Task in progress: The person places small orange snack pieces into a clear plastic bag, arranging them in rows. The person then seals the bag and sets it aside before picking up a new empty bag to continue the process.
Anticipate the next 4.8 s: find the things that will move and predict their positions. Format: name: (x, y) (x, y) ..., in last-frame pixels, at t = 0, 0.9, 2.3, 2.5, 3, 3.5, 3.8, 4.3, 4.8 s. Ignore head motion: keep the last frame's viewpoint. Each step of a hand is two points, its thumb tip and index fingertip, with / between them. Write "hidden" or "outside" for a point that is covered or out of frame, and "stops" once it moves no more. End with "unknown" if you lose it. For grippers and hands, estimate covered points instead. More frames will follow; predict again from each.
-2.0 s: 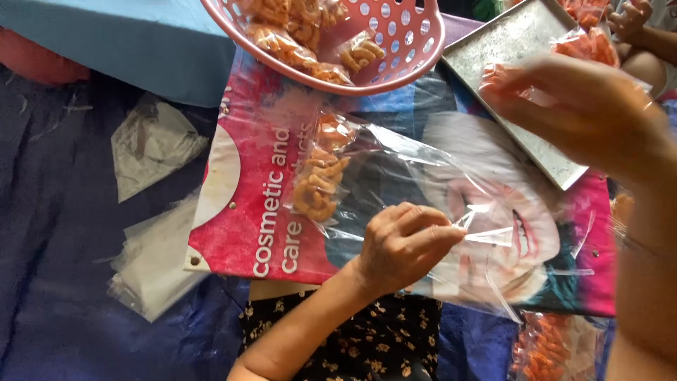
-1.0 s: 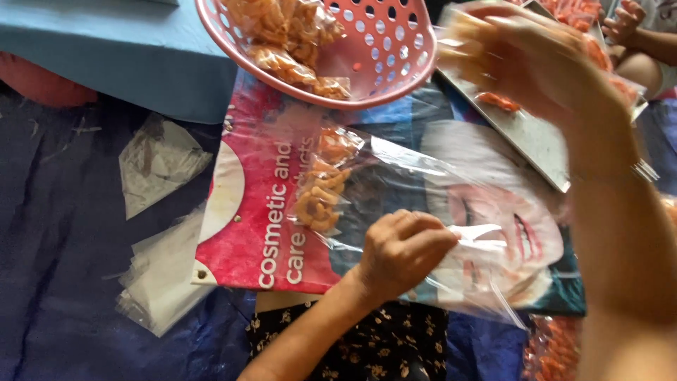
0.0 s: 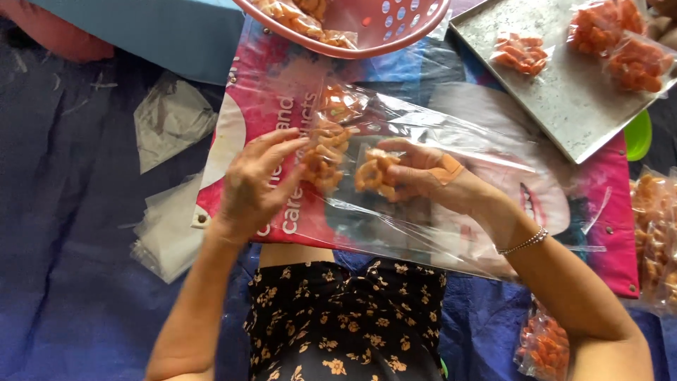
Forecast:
large clear plastic bag: (413, 169) (395, 180) (392, 169) (391, 170) (390, 166) (395, 169) (401, 166) (393, 164) (400, 166)
small packet of orange snack rings: (378, 173) (318, 209) (301, 206) (302, 207) (305, 203) (306, 185) (319, 187) (315, 175) (324, 187)
small packet of orange snack rings: (325, 156) (325, 153) (316, 156) (316, 154) (319, 150) (316, 140) (326, 140) stops
left hand: (304, 167)/(308, 141) (319, 181)/(323, 139) (318, 218)/(298, 159) (312, 217)/(300, 171) (302, 227)/(287, 162) (299, 206)/(296, 185) (314, 207)/(308, 186) (309, 205)/(308, 180) (307, 209)/(315, 187)
right hand: (391, 170)/(378, 145) (339, 207)/(340, 194) (355, 146)/(342, 127) (358, 158)/(341, 132) (347, 174)/(344, 148) (344, 173)/(332, 151) (346, 185)/(341, 162) (345, 186)/(343, 172) (352, 178)/(340, 162)

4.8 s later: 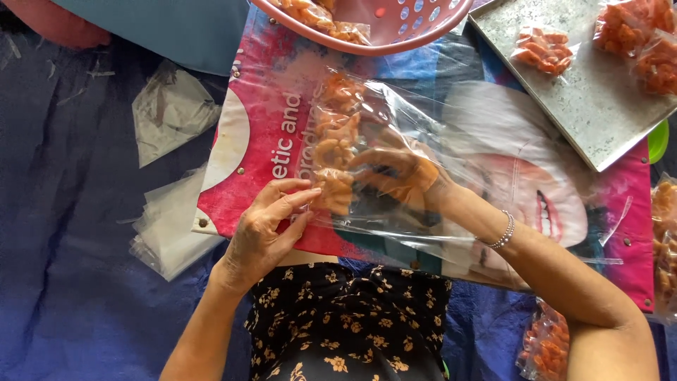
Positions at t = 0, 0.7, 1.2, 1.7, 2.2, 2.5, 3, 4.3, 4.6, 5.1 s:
left hand: (315, 213)/(323, 190) (316, 214)/(325, 189) (316, 212)/(325, 186) (317, 213)/(324, 187) (317, 212)/(324, 188) (317, 213)/(325, 187) (317, 214)/(320, 180) (319, 232)/(324, 203) (318, 226)/(319, 201) (315, 216)/(319, 187)
right hand: (361, 179)/(349, 162) (353, 164)/(358, 146) (356, 160)/(359, 149) (359, 193)/(355, 177) (360, 163)/(371, 165) (360, 147)/(361, 150) (361, 153)/(371, 144) outside outside outside

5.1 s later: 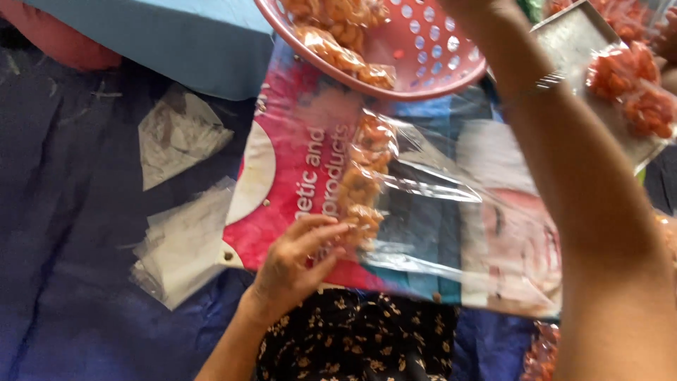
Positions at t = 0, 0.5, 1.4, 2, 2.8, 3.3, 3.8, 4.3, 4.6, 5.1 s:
large clear plastic bag: (439, 201) (465, 229) (430, 199) (429, 206) (417, 194) (412, 196) (424, 208) (423, 219) (420, 220) (430, 221)
small packet of orange snack rings: hidden hidden (455, 235) (452, 240) (439, 234) (438, 231) (389, 240) (350, 254) (348, 266) (350, 272)
left hand: (342, 252)/(348, 224) (354, 262)/(360, 233) (358, 265)/(358, 227) (539, 309)/(563, 285) (535, 277)/(551, 268) (524, 266)/(557, 261) (554, 289)/(578, 300) (562, 298)/(577, 304) (559, 303)/(569, 309) (406, 249)/(418, 217)
right hand: (362, 1)/outside (510, 62)/(515, 56) (471, 233)/(464, 216) (497, 249)/(471, 219) (472, 259)/(453, 230) (450, 255)/(433, 228) (415, 235)/(402, 211) (376, 242)/(364, 224) (373, 253)/(368, 242) (397, 248)/(382, 230)

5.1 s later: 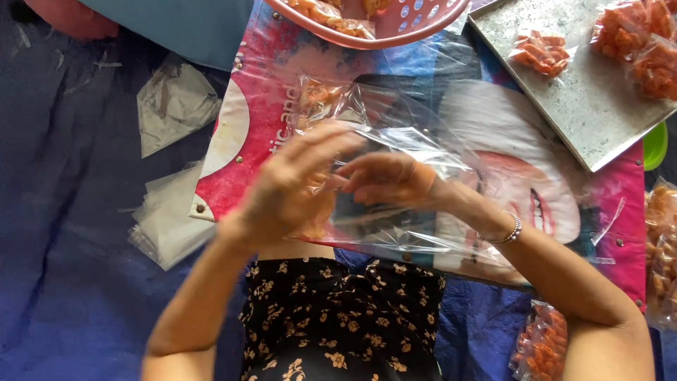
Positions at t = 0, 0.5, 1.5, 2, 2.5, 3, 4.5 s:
large clear plastic bag: (397, 169) (396, 173) (409, 170) (416, 178) (417, 178) (411, 168) (406, 177)
small packet of orange snack rings: (315, 220) (312, 218) (330, 220) stops
small packet of orange snack rings: (374, 5) (374, 5) (374, 5) (374, 5) (374, 5) (374, 5) (381, 25)
left hand: (359, 186)/(368, 151) (330, 185)/(323, 131) (346, 115)/(346, 87) (380, 95)/(380, 88) (387, 106)/(389, 92) (381, 93)/(381, 87) (378, 104)/(377, 101)
right hand: (365, 198)/(347, 178) (357, 202)/(336, 185) (508, 135)/(485, 112) (498, 134)/(487, 124) (503, 136)/(490, 126) (535, 135)/(507, 122) (381, 19)/outside

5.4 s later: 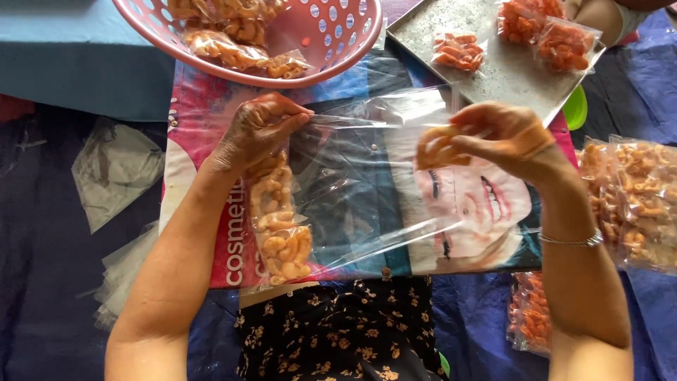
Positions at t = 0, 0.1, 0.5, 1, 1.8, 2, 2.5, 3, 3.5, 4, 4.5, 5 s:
large clear plastic bag: (354, 185) (352, 186) (352, 182) (354, 180) (349, 183) (353, 182) (352, 185) (346, 181) (337, 180) (342, 176) (337, 173) (339, 170)
small packet of orange snack rings: (441, 148) (422, 153) (515, 89) (463, 117) (424, 115) (417, 116) (342, 168) (319, 159) (305, 141) (285, 129) stops
left hand: (307, 123)/(307, 115) (306, 122)/(307, 114) (304, 123)/(305, 115) (303, 121)/(305, 115) (305, 121)/(304, 115) (305, 119)/(305, 113) (304, 120)/(305, 112) (268, 97)/(285, 100) (279, 110)/(286, 100) (278, 116)/(285, 103) (281, 113)/(285, 106) (293, 126)/(293, 114)
right hand: (457, 146)/(452, 123) (436, 146)/(432, 127) (544, 90)/(556, 61) (480, 118)/(497, 106) (440, 109)/(451, 95) (432, 118)/(447, 101) (388, 143)/(384, 126) (342, 169)/(321, 165) (324, 164)/(311, 141) (297, 142)/(287, 132) (334, 143)/(322, 116) (352, 146)/(341, 88)

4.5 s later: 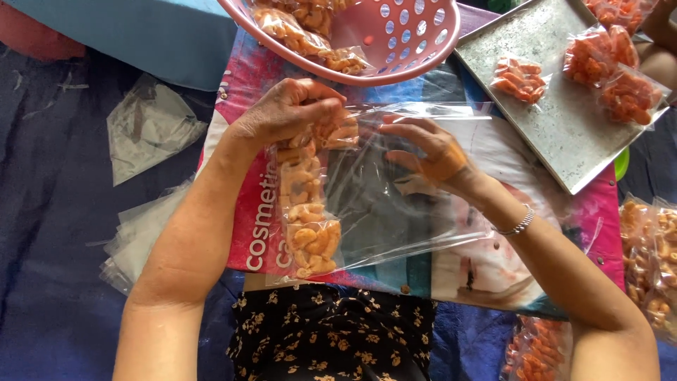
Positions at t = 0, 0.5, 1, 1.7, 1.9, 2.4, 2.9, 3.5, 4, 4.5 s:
large clear plastic bag: (381, 185) (384, 183) (387, 181) (385, 191) (390, 192) (401, 185) (399, 190) (387, 194) (385, 193) (390, 190)
small packet of orange snack rings: (338, 129) (342, 131) (342, 131) (339, 140) (341, 139) (349, 132) (352, 137) (350, 135) stops
small packet of orange snack rings: hidden hidden hidden outside outside (598, 102) (467, 167) (359, 170) (349, 165) (345, 169)
left hand: (340, 114)/(344, 108) (349, 129)/(351, 117) (347, 123)/(346, 115) (342, 132)/(342, 127) (345, 133)/(345, 125) (353, 131)/(351, 121) (353, 132)/(352, 124) (352, 130)/(351, 121) stops
right hand: (384, 154)/(378, 125) (402, 162)/(409, 102) (515, 79)/(528, 70) (313, 1)/outside outside (592, 101)/(647, 71) (465, 179)/(477, 142) (374, 175)/(375, 156) (364, 164)/(370, 144) (506, 138)/(498, 126)

